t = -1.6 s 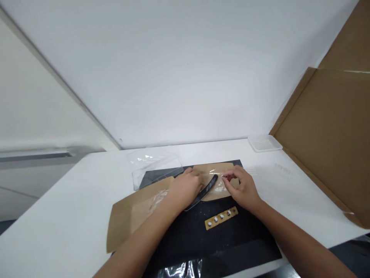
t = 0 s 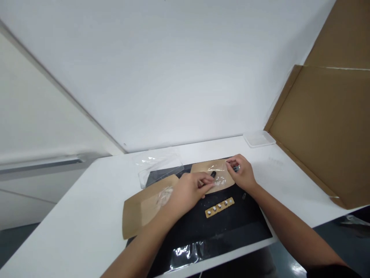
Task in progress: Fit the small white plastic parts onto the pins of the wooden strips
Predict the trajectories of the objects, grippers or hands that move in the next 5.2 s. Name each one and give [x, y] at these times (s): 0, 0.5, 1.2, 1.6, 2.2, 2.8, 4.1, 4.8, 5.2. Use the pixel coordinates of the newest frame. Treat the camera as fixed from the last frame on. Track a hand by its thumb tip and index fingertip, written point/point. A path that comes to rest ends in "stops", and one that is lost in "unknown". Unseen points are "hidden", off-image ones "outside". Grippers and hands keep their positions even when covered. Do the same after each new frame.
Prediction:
left hand: [215, 184]/[214, 182] [250, 181]/[247, 183] [191, 176]/[192, 176] [201, 176]/[198, 178] [201, 178]/[199, 178] [204, 176]/[203, 176] [223, 206]/[223, 201] [215, 216]/[216, 203] [213, 213]/[214, 205]
right hand: [229, 163]/[227, 163] [246, 149]/[245, 149] [245, 151]/[244, 150] [240, 155]/[239, 154] [240, 154]/[239, 154] [240, 154]/[239, 154] [244, 192]/[242, 191] [238, 200]/[233, 200] [234, 200]/[230, 199]

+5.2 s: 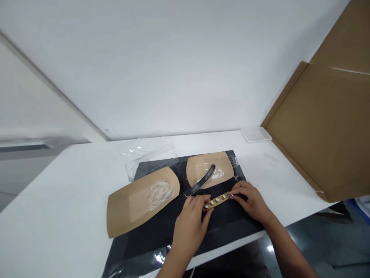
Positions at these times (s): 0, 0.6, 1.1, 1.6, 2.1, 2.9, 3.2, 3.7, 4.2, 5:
translucent plastic nail tip: hidden hidden hidden hidden [244, 189] [219, 176] [211, 180] [211, 178] [208, 177] [214, 171]
left hand: [209, 208]/[211, 200] [208, 207]/[209, 199] [208, 207]/[209, 199] [208, 207]/[208, 198] [208, 208]/[207, 200] [212, 184]/[215, 174] [208, 188]/[213, 181] [206, 183]/[209, 180] [204, 180]/[209, 172] [200, 182]/[199, 183]
right hand: [232, 195]/[227, 193] [230, 194]/[228, 194] [229, 195]/[228, 193] [238, 191]/[237, 186] [243, 192]/[242, 185] [221, 177]/[219, 172] [210, 180]/[211, 176] [211, 179]/[208, 180] [212, 177]/[207, 177] [213, 170]/[214, 170]

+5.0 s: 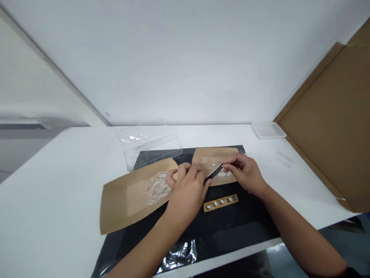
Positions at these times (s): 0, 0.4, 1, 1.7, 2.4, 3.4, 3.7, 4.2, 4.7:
curved black nail file: [209, 178] [219, 168] [219, 166] [216, 166] [212, 167] [208, 167] [208, 167] [209, 166] [203, 154]
translucent plastic nail tip: [223, 166] [225, 166] [222, 166] [223, 160] [217, 167] [216, 161] [215, 163] [216, 161] [222, 164]
left hand: [206, 178]/[205, 178] [215, 173]/[214, 176] [219, 172]/[214, 177] [216, 173]/[212, 181] [213, 172]/[209, 181] [207, 174]/[209, 181] [207, 174]/[209, 181] [207, 173]/[208, 184] [202, 169]/[200, 159]
right hand: [223, 165]/[223, 165] [228, 166]/[228, 169] [225, 163]/[227, 170] [225, 159]/[228, 169] [222, 161]/[226, 170] [220, 160]/[223, 168] [220, 159]/[223, 169] [220, 158]/[222, 168] [224, 164]/[225, 166]

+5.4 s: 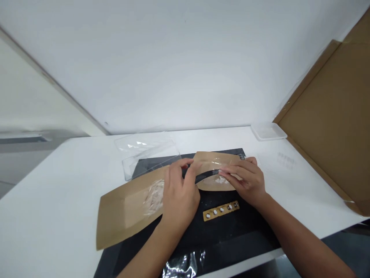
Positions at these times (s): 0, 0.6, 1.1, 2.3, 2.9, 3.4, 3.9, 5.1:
curved black nail file: [199, 177] [202, 182] [211, 179] stops
wooden strip with metal pins: [221, 211] [221, 211] [221, 211] [221, 211] [227, 208] [227, 208] [229, 207] [230, 207]
translucent plastic nail tip: [220, 171] [219, 177] [219, 183] [236, 198] [237, 203] stops
left hand: [187, 180]/[201, 165] [195, 180]/[211, 179] [216, 186]/[218, 182] [222, 194]/[226, 189] [229, 202]/[236, 199] [225, 202]/[234, 195] [224, 203]/[236, 195] [226, 206]/[235, 200]
right hand: [222, 171]/[222, 171] [221, 174]/[220, 173] [225, 186]/[224, 191] [235, 212]/[234, 191] [237, 218]/[236, 198] stops

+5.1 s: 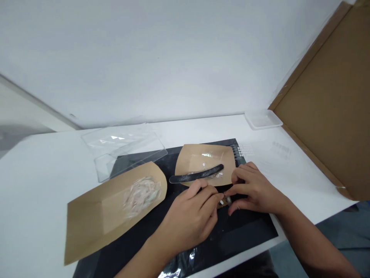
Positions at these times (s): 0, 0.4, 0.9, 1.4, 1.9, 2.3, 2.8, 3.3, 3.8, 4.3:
left hand: [216, 204]/[226, 197] [217, 205]/[226, 199] [221, 205]/[228, 201] [226, 206]/[230, 204] [225, 206]/[229, 204] [227, 205]/[230, 202] [226, 205]/[226, 209] [227, 204]/[226, 207] [226, 205]/[226, 206] [226, 203]/[232, 200]
right hand: [228, 215]/[226, 194] [228, 214]/[227, 193] [228, 213]/[227, 193] [227, 209]/[227, 194] [230, 219]/[227, 191] [227, 210]/[230, 195] [226, 207]/[231, 196] [226, 201]/[232, 196] [226, 203]/[230, 195] [230, 222]/[229, 194]

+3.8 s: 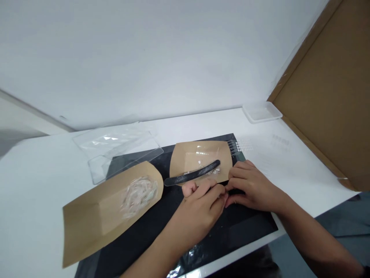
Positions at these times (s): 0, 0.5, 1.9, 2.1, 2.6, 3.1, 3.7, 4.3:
wooden strip with metal pins: hidden hidden [221, 201] [221, 202] [220, 200] [209, 210] stops
small metal holder pin: hidden hidden hidden hidden [219, 201] [211, 189] [207, 182] [208, 185]
left hand: [224, 202]/[224, 203] [224, 201]/[229, 197] [219, 201]/[217, 204] [217, 200]/[217, 203] [216, 200]/[215, 205] [206, 192]/[207, 193] [202, 189]/[205, 187] [202, 193]/[209, 190]
right hand: [224, 200]/[228, 192] [227, 219]/[226, 191] [231, 170]/[228, 171] [218, 155]/[205, 157] [210, 174]/[212, 173] [215, 182]/[199, 174] [210, 181]/[207, 182] [211, 182]/[208, 184]

